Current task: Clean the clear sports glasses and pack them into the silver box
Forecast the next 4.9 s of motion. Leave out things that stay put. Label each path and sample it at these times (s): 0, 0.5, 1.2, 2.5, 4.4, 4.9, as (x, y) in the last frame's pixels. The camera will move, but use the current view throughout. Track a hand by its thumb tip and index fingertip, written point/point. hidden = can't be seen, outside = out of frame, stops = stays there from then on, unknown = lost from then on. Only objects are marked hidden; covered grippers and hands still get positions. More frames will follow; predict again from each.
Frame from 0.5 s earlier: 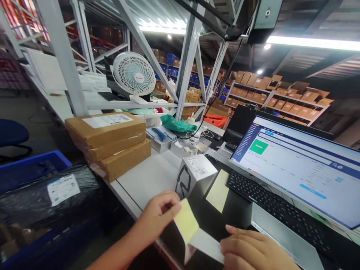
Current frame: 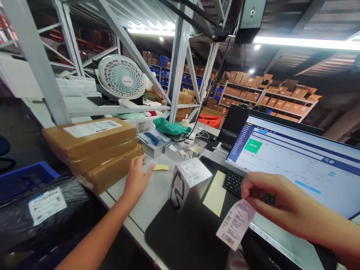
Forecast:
silver glasses box: (190, 184) (190, 184) (188, 179) (193, 202) hidden hidden
white barcode label sticker: (236, 224) (206, 195) (205, 163) (200, 198) stops
left hand: (156, 164)/(152, 159) (197, 197)/(197, 206) (198, 194)/(178, 169) (190, 215)/(184, 197) unknown
right hand: (249, 200)/(247, 204) (206, 171)/(201, 172) (204, 164)/(212, 172) (197, 190)/(209, 203) (195, 192)/(207, 204) (200, 195)/(209, 203)

